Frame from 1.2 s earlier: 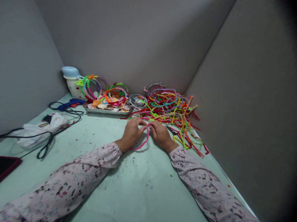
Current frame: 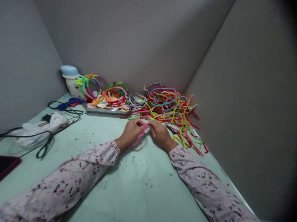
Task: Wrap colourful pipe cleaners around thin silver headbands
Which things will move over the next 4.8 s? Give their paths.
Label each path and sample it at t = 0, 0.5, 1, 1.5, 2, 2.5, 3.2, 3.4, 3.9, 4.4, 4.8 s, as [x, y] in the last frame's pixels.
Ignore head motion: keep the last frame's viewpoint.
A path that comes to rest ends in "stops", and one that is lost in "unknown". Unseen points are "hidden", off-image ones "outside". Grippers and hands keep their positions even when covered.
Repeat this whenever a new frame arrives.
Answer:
pink pipe cleaner: [141, 136] [142, 136] [140, 133] [140, 132] [139, 130] [139, 130] [139, 130] [139, 129] [146, 114] [148, 109] [146, 101]

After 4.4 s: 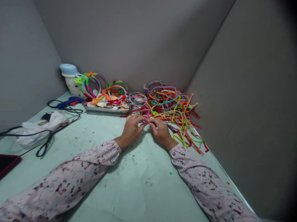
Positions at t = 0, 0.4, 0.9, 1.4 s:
pink pipe cleaner: [148, 109] [146, 100] [146, 98] [146, 96]

